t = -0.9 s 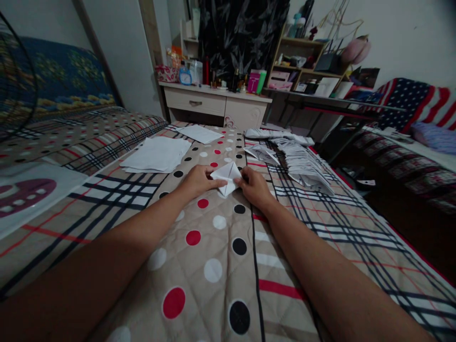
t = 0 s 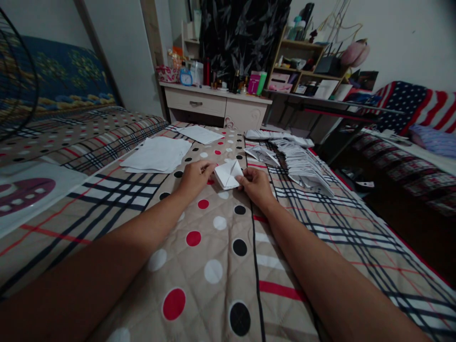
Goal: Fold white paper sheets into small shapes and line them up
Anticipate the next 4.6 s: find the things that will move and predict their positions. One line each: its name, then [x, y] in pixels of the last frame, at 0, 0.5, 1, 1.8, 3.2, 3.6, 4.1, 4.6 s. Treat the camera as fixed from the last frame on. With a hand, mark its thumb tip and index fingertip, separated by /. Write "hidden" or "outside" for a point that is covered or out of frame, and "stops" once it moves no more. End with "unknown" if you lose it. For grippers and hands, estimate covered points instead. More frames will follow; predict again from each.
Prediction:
small folded white paper: [229, 175] [232, 171] [233, 169] [230, 184] [230, 190] stops
left hand: [216, 164]/[217, 171] [226, 183]/[230, 176] [234, 177]/[228, 173] [227, 190]/[228, 176] [217, 187]/[225, 189] stops
right hand: [236, 178]/[237, 179] [236, 171]/[238, 174] [237, 170]/[241, 163] [230, 186]/[231, 178] [241, 191]/[230, 193] stops

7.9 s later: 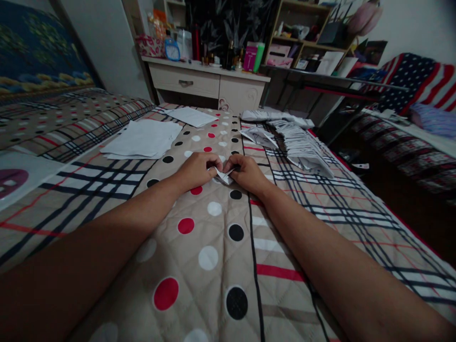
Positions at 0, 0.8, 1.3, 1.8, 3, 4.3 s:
right hand: [234, 174]/[224, 173] [234, 175]/[223, 173] [234, 175]/[224, 173] [234, 174]/[224, 173] [234, 174]/[224, 173] [225, 172]/[222, 167]

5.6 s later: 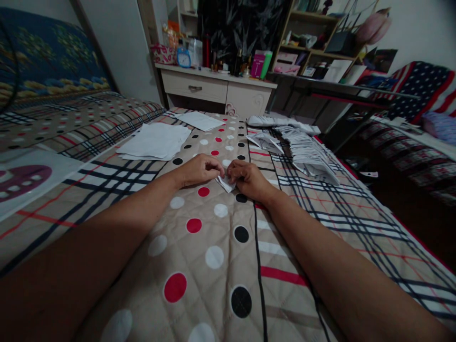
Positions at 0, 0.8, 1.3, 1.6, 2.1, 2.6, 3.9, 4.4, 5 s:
small folded white paper: [227, 182] [226, 184] [225, 183] [228, 183] [226, 180] [229, 174] [230, 170] [234, 158] [234, 150]
left hand: [219, 176]/[223, 178] [225, 179]/[223, 180] [222, 180]/[221, 179] [222, 186]/[220, 179] [222, 187]/[226, 167] [229, 176]/[224, 174] [229, 161]/[226, 168] [230, 154]/[226, 164] [231, 165]/[229, 163]
right hand: [239, 182]/[231, 188] [237, 185]/[229, 191] [238, 185]/[230, 191] [233, 177]/[229, 183] [227, 178]/[233, 176] [229, 172]/[237, 174] [237, 157]/[241, 169] [252, 148]/[241, 156] [235, 159]/[240, 164]

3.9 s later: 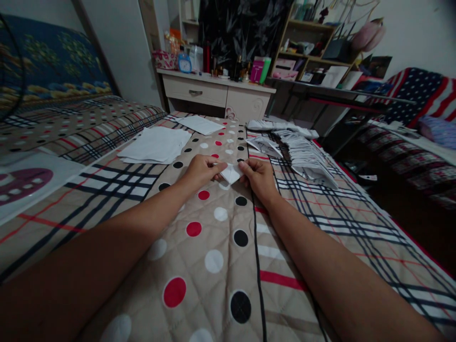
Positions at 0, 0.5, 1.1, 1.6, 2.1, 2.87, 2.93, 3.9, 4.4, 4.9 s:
small folded white paper: [230, 174] [234, 162] [233, 154] [228, 164] [229, 167] [228, 177] [228, 178] [228, 173] [230, 166] [232, 162]
left hand: [229, 165]/[226, 171] [230, 158]/[226, 168] [230, 169]/[229, 167] [230, 165]/[226, 160] [230, 168]/[226, 162] [231, 171]/[231, 170] [232, 173]/[231, 171] [228, 159]/[213, 173] [210, 143]/[200, 163] [234, 167]/[228, 149]
right hand: [237, 161]/[240, 172] [251, 152]/[241, 160] [234, 163]/[240, 168] [235, 168]/[235, 165] [233, 169]/[235, 164] [232, 169]/[232, 172] [232, 169]/[232, 173] [236, 160]/[244, 178] [242, 155]/[246, 172] [244, 153]/[245, 167]

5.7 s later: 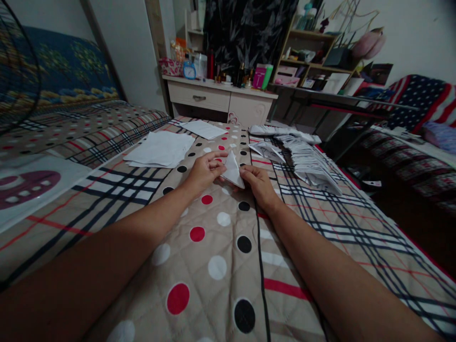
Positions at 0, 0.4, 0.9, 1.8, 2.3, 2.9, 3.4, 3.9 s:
left hand: [229, 169]/[228, 155] [227, 171]/[235, 153] [225, 182]/[235, 176] [237, 184]/[237, 163] [238, 177]/[236, 168] [233, 168]/[232, 169] [242, 181]/[236, 171] [231, 173]/[228, 181]
right hand: [238, 170]/[235, 180] [236, 174]/[239, 181] [241, 173]/[242, 180] [234, 173]/[237, 172] [235, 172]/[242, 175] [231, 176]/[237, 177] [236, 170]/[243, 173] [233, 170]/[237, 177]

